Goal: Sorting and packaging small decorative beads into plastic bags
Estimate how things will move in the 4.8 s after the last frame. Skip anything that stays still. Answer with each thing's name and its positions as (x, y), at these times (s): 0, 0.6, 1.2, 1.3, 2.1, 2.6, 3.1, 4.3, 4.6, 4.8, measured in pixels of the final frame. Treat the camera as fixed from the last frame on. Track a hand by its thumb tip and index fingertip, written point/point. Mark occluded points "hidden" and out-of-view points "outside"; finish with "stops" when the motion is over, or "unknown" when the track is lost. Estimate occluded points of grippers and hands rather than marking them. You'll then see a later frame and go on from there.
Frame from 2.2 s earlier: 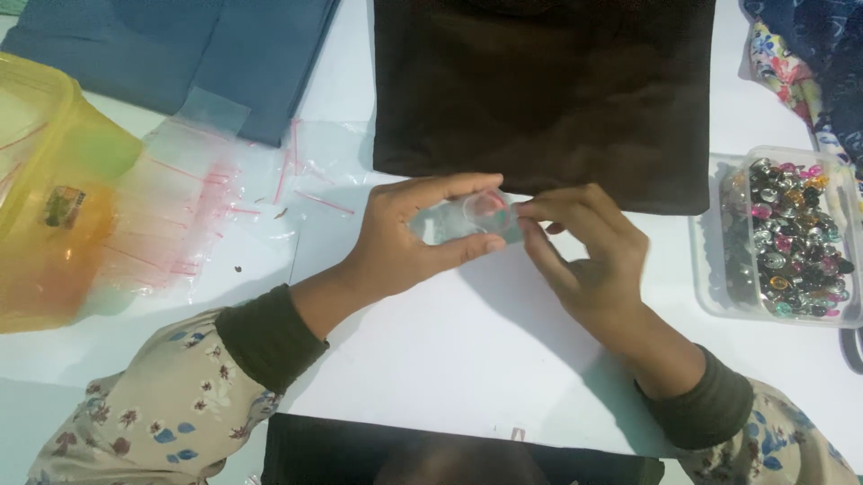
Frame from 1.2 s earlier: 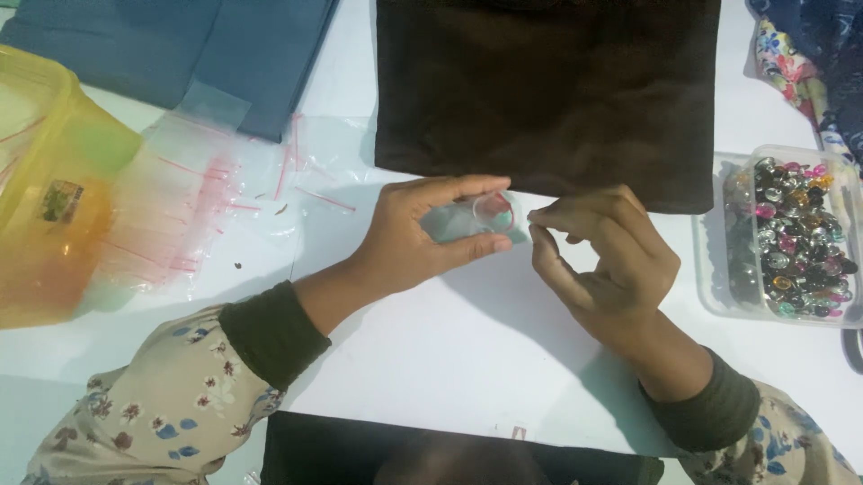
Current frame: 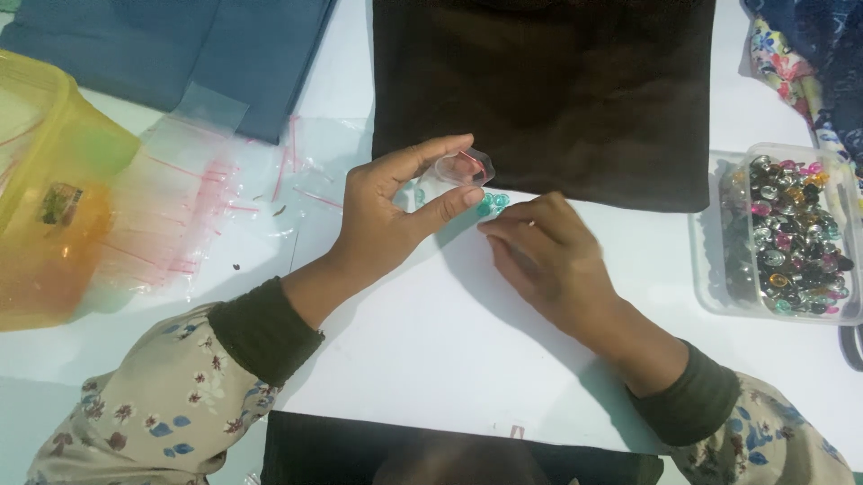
small clear zip bag: (456, 172) (488, 233) (465, 177) (465, 178) (478, 206) (493, 236) (474, 191) (490, 226) (469, 182) (470, 180)
left hand: (481, 195)/(471, 142) (521, 262)/(525, 199) (489, 203)/(481, 147) (490, 206)/(480, 152) (502, 230)/(502, 169) (519, 266)/(523, 203) (503, 223)/(494, 158) (520, 257)/(521, 191) (494, 208)/(489, 150) (491, 200)/(489, 149)
right hand: (496, 234)/(483, 230) (524, 234)/(520, 231) (507, 213)/(507, 207) (505, 216)/(503, 209) (530, 212)/(534, 210) (532, 234)/(534, 226) (508, 214)/(503, 203) (540, 220)/(536, 219) (501, 216)/(499, 209) (496, 227)/(485, 223)

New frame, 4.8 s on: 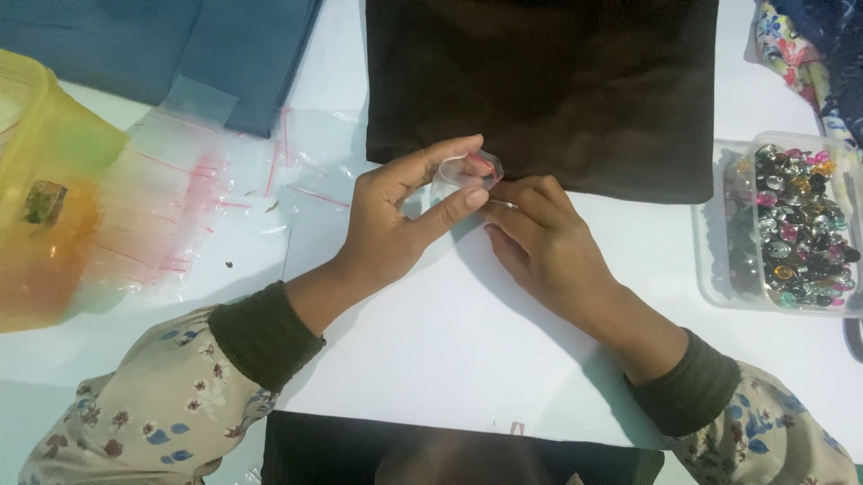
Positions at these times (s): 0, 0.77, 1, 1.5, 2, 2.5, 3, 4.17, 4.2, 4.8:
small clear zip bag: (464, 174) (465, 175) (469, 180) (488, 227) (459, 175) (454, 173) (487, 223) (491, 240) (491, 240) (498, 205)
left hand: (487, 194)/(483, 140) (483, 192)/(481, 143) (494, 203)/(488, 148) (517, 257)/(522, 195) (474, 187)/(472, 146) (466, 178)/(470, 144) (514, 240)/(523, 197) (521, 281)/(528, 271) (520, 285)/(530, 267) (503, 243)/(517, 250)
right hand: (492, 221)/(481, 217) (494, 221)/(480, 222) (522, 202)/(509, 198) (523, 234)/(518, 233) (491, 209)/(480, 206) (495, 207)/(487, 212) (529, 217)/(522, 217) (512, 224)/(515, 214) (512, 224)/(515, 214) (533, 197)/(549, 143)

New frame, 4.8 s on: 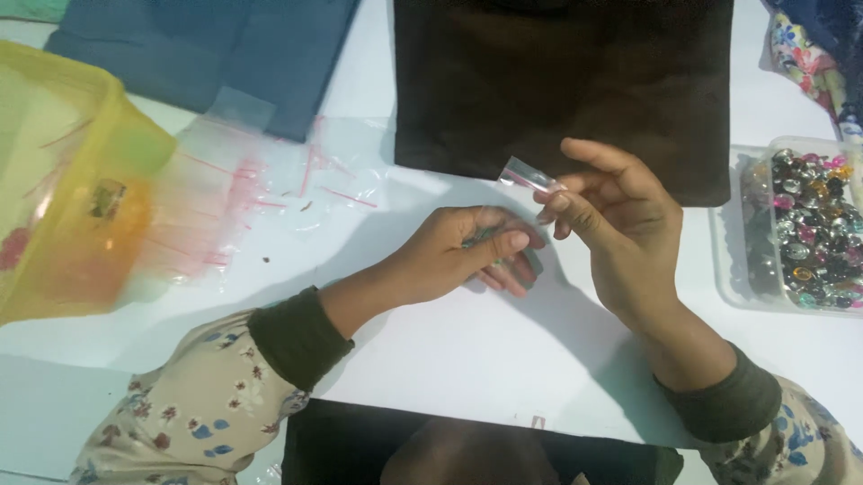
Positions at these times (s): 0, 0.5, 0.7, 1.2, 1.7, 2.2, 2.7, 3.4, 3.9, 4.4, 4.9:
small clear zip bag: (519, 202) (321, 249) (170, 291) (88, 109) (229, 77) (234, 87) (239, 98) hidden hidden hidden hidden
left hand: (524, 237)/(536, 245) (319, 247)/(317, 226) (137, 249)/(169, 226) outside (190, 59)/(180, 44) (260, 85)/(254, 69) (184, 65)/(204, 27) (513, 232)/(528, 207) (791, 214)/(793, 227) (800, 217)/(785, 224) (774, 283)/(778, 293)
right hand: (552, 194)/(568, 144) (355, 235)/(347, 160) (202, 245)/(166, 149) (150, 71)/outside (268, 116)/(234, 62) (305, 71)/(298, 79) (272, 26)/(263, 45) (559, 226)/(556, 203) outside outside/(828, 210) (861, 258)/(844, 226)

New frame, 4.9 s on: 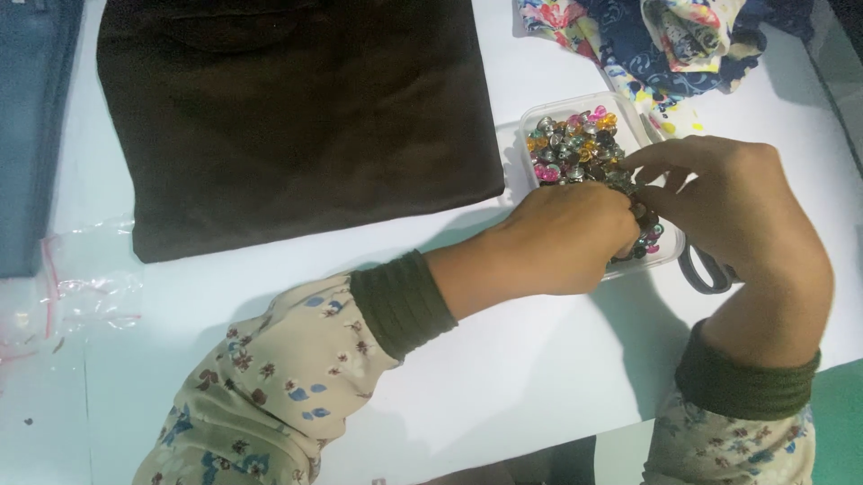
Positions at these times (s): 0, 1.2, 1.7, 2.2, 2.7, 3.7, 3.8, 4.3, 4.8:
teal bead: hidden (555, 205) (345, 270) (309, 263) (302, 263) stops
teal bead: hidden (590, 183) (377, 272) (323, 264) stops
left hand: (582, 248)/(588, 258) (541, 207)/(538, 206) (329, 283)/(331, 277) (291, 279)/(292, 274) (415, 244)/(431, 231) (564, 136)/(598, 127) (557, 123)/(581, 127) (543, 145)/(559, 151) (546, 148)/(556, 152)
right hand: (652, 196)/(625, 171) (586, 192)/(589, 176) (375, 280)/(369, 268) (325, 268)/(311, 258) (572, 124)/(561, 117) (647, 168)/(615, 157) (648, 143)/(629, 135) (606, 143)/(577, 132) (606, 162)/(591, 151)

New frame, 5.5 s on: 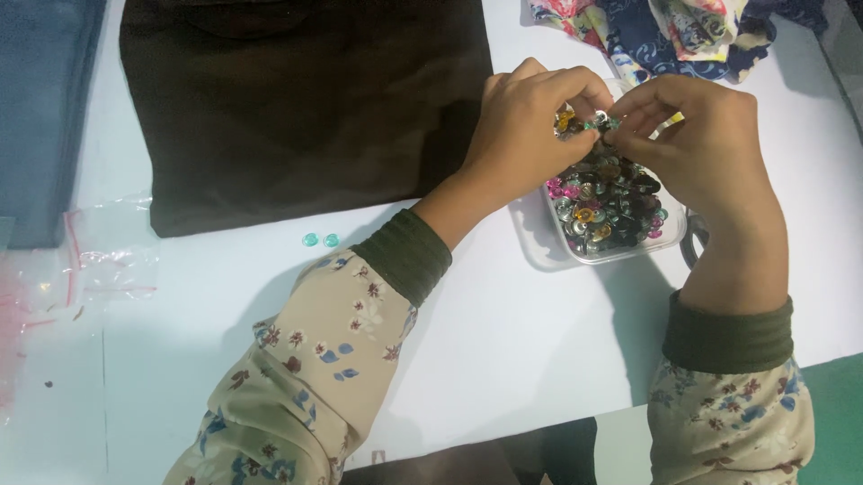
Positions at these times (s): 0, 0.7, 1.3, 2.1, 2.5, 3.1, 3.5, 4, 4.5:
teal bead: (592, 127) (434, 199) (309, 257) hidden hidden hidden hidden hidden hidden
teal bead: (611, 124) (383, 252) (333, 253) hidden hidden hidden hidden hidden hidden
teal bead: hidden hidden hidden hidden hidden hidden hidden (580, 129) (531, 122)
teal bead: hidden hidden hidden hidden hidden hidden hidden (602, 121) (554, 111)
left hand: (590, 134)/(602, 112) (333, 237)/(326, 244) (311, 266)/(301, 250) (319, 258)/(325, 250) (503, 187)/(513, 176) (541, 129)/(556, 134) (553, 133)/(583, 133) (576, 134)/(585, 121) (525, 134)/(534, 121)
right hand: (615, 141)/(618, 120) (380, 265)/(381, 248) (341, 260)/(335, 247) (362, 265)/(354, 254) (538, 129)/(526, 118) (609, 143)/(580, 122) (607, 149)/(597, 144) (619, 128)/(610, 113) (543, 120)/(555, 102)

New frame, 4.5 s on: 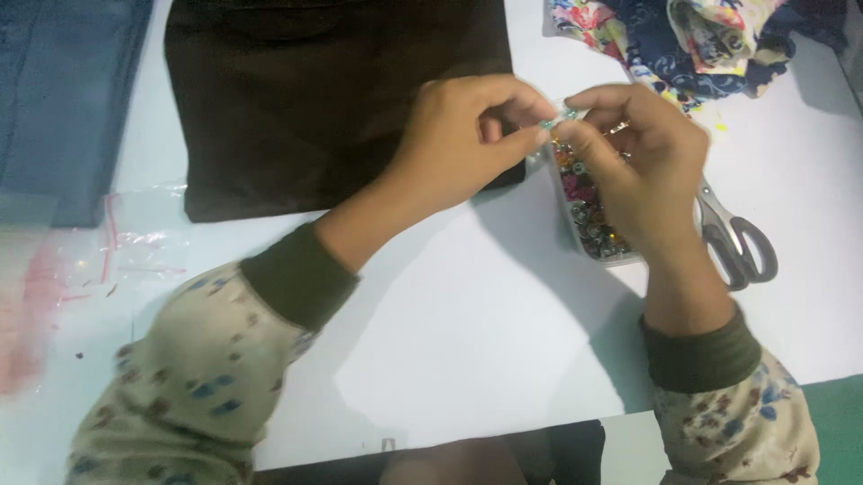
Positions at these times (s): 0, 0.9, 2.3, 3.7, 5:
teal bead: (549, 124) (335, 271) hidden hidden hidden
teal bead: (572, 115) (351, 265) hidden hidden hidden
left hand: (543, 135)/(552, 123) (326, 278)/(331, 266) (555, 134)/(585, 142) (554, 147)/(565, 144) (574, 138)/(571, 122)
right hand: (561, 123)/(573, 106) (353, 270)/(346, 259) (661, 141)/(647, 134) (645, 155)/(647, 140) (647, 104)/(653, 84)

